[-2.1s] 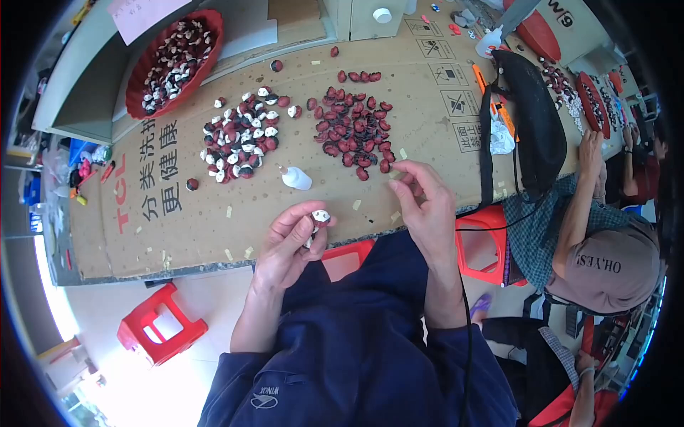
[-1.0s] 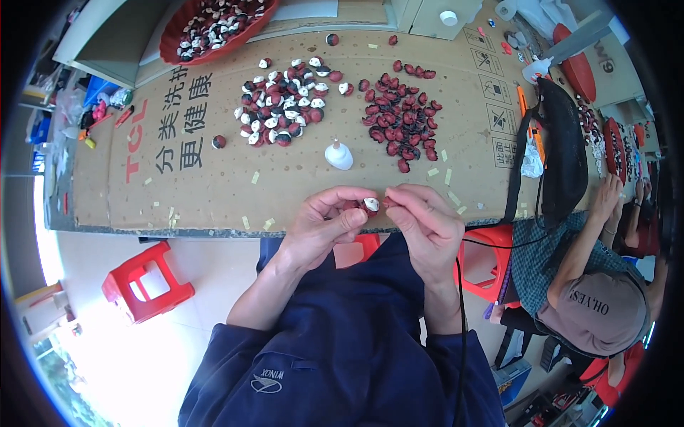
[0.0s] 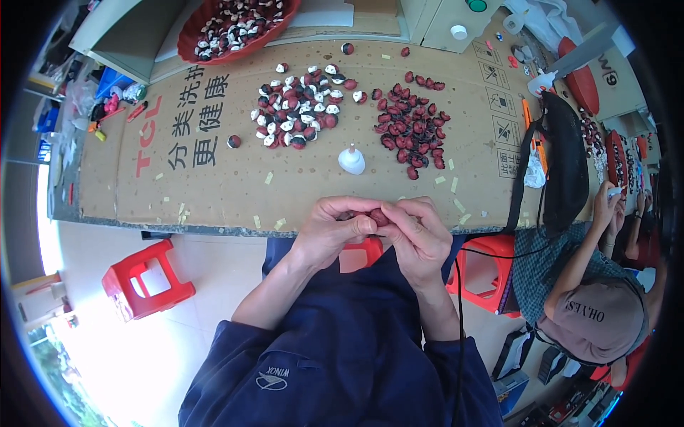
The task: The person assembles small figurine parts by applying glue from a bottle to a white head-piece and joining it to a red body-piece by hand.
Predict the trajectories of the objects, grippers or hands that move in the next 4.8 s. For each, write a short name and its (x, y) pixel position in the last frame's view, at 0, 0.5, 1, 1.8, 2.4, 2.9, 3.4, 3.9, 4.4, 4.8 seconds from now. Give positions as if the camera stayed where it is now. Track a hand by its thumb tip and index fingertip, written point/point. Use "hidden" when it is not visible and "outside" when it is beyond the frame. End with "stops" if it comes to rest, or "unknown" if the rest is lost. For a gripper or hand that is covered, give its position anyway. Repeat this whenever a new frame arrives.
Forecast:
white glue bottle: (352, 160) (352, 160) (352, 160) (352, 160) (352, 160) (352, 160) (352, 160) (352, 160) (405, 194) (423, 227)
white figurine head piece: hidden hidden hidden hidden hidden hidden (299, 141) (305, 157) (345, 186) (358, 186)
left hand: (368, 224)/(380, 206) (357, 218)/(365, 205) (356, 206)/(366, 203) (415, 234)/(423, 227) (358, 213)/(364, 199) (306, 187)/(311, 179) (314, 170)/(311, 153) (305, 167)/(306, 149) (328, 190)/(341, 168) (341, 188)/(357, 170)
right hand: (382, 226)/(384, 207) (371, 222)/(378, 204) (379, 216)/(379, 198) (433, 208)/(394, 185) (583, 180)/(579, 164) (581, 133)/(583, 140) (586, 122)/(589, 117) (397, 182)/(412, 140) (396, 209)/(403, 186) (402, 238)/(416, 206)

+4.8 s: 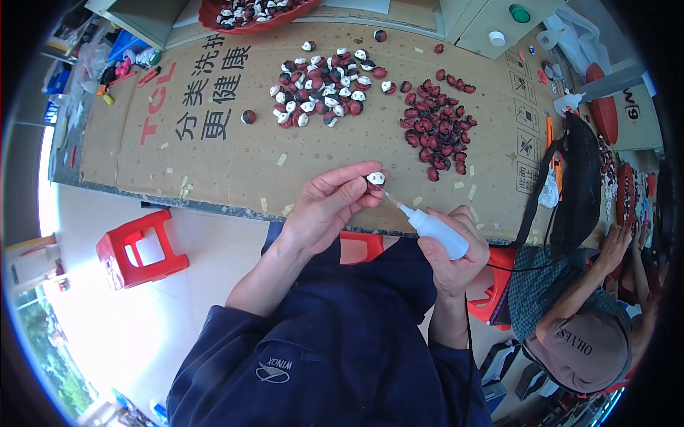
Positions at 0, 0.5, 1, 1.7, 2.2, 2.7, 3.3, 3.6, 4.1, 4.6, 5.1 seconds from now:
white glue bottle: (438, 233) (430, 229) (437, 230) (430, 230) (454, 215) (386, 166) stops
white figurine head piece: (375, 180) (375, 180) (375, 180) (374, 179) (371, 182) (348, 201) (379, 211) (394, 213) (391, 221) (395, 221) (387, 216)
red figurine shell piece: (461, 168) (461, 168) (461, 168) (461, 168) (461, 168) (461, 168) (464, 168) (430, 208) (397, 220) (400, 220) (393, 215)
right hand: (415, 241)/(433, 210) (407, 236)/(425, 208) (414, 235)/(431, 210) (408, 235)/(424, 209) (431, 222)/(446, 195) (375, 175)/(392, 151) (465, 173)/(473, 164) (434, 211)/(440, 192) (400, 233)/(405, 210) (392, 228)/(405, 208) (386, 232)/(408, 201)

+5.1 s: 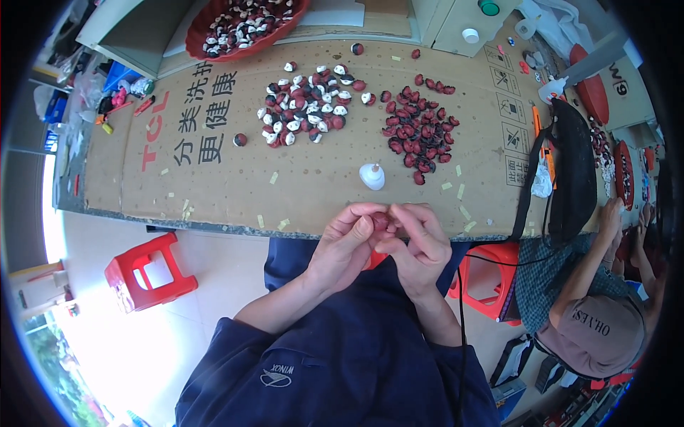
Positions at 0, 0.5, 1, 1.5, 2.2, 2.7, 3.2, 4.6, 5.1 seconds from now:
white glue bottle: (372, 176) (374, 177) (398, 193) (397, 190) (425, 230) (420, 226) (427, 225) (365, 168) (366, 167)
white figurine head piece: hidden hidden (369, 204) (367, 193) (360, 180) (364, 182) (360, 180) (338, 192) (373, 213)
left hand: (360, 219)/(376, 210) (319, 144)/(308, 136) (366, 196)/(377, 195) (347, 193)/(370, 180) (341, 176)/(364, 166) (344, 178)/(367, 167) (341, 174)/(365, 164) (324, 195)/(342, 180) (356, 214)/(376, 200)
right hand: (378, 239)/(395, 207) (367, 191)/(383, 163) (379, 196)/(397, 174) (378, 193)/(395, 172) (400, 237)/(420, 206) (397, 232)/(413, 204) (406, 232)/(421, 205) (368, 180)/(379, 155) (421, 183)/(426, 169)

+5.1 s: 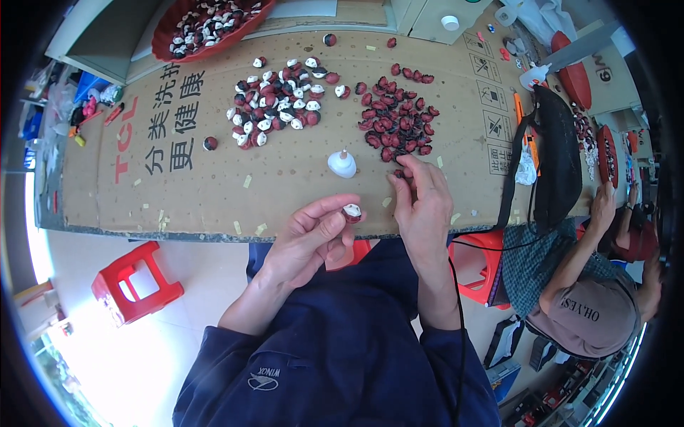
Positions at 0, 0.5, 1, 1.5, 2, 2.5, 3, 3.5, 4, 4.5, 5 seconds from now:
white glue bottle: (342, 164) (342, 164) (342, 164) (342, 164) (342, 164) (344, 165) (352, 172) (365, 169) (372, 166) (381, 171) (394, 166)
red figurine shell piece: (400, 173) (382, 205) (363, 219) (362, 212) (351, 213) hidden hidden hidden hidden hidden hidden
white figurine head piece: hidden hidden hidden hidden hidden hidden hidden (280, 138) (346, 191) (352, 173) (315, 161)
left hand: (334, 214)/(354, 198) (347, 217)/(366, 203) (353, 221)/(366, 204) (348, 218)/(357, 205) (331, 211)/(345, 204) (260, 146)/(258, 141) (265, 143)/(260, 139) (280, 145)/(276, 135) (331, 184)/(336, 175) (343, 179)/(355, 160) (304, 164)/(319, 144)
right hand: (400, 176)/(404, 162) (384, 215)/(386, 193) (368, 230)/(369, 209) (362, 223)/(372, 202) (354, 227)/(363, 200) (338, 177)/(350, 149) (342, 179)/(359, 155) (348, 175)/(365, 153) (355, 171)/(373, 147) (360, 177)/(379, 151) (380, 172)/(401, 140)

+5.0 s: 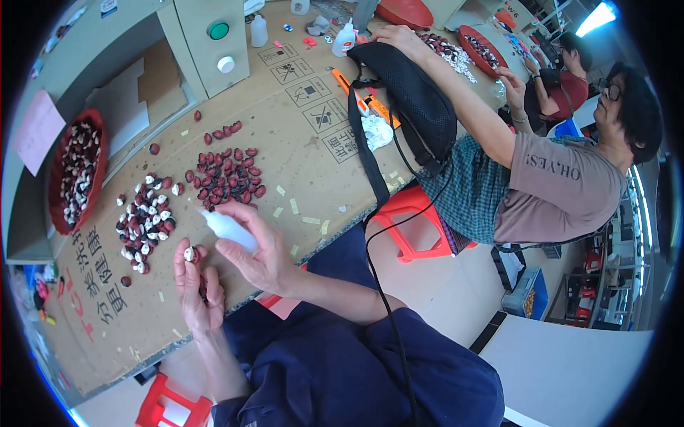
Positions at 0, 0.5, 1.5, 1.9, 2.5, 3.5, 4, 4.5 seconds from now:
white glue bottle: (230, 230) (498, 78) (262, 230) (260, 239) (277, 248) (270, 257) stops
white figurine head piece: (191, 254) (190, 255) (196, 254) (193, 258) (213, 244) stops
left hand: (184, 262)/(187, 239) (181, 263)/(184, 242) (180, 260)/(189, 240) (177, 263)/(186, 244) (204, 255)/(206, 229) stops
right hand: (222, 241)/(226, 203) (492, 70)/(489, 65) (251, 239)/(253, 209) (252, 251)/(251, 219) (267, 264)/(270, 228) (263, 271)/(265, 236) (258, 274)/(258, 237) (261, 274)/(261, 239)

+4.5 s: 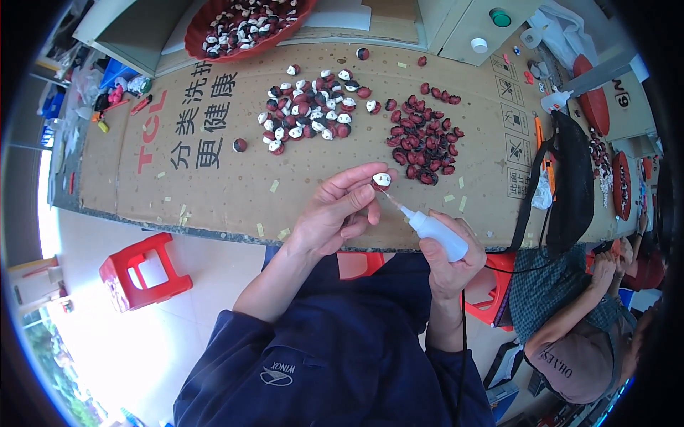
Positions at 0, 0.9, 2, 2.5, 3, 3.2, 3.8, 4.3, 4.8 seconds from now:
white glue bottle: (438, 235) hidden (426, 204) (392, 187) stops
white figurine head piece: (381, 180) hidden (360, 192) (368, 217) (405, 226) (405, 229) (403, 231) hidden hidden
red figurine shell piece: (448, 170) (448, 170) (448, 170) (448, 170) (439, 224) (414, 230) (409, 230) hidden hidden

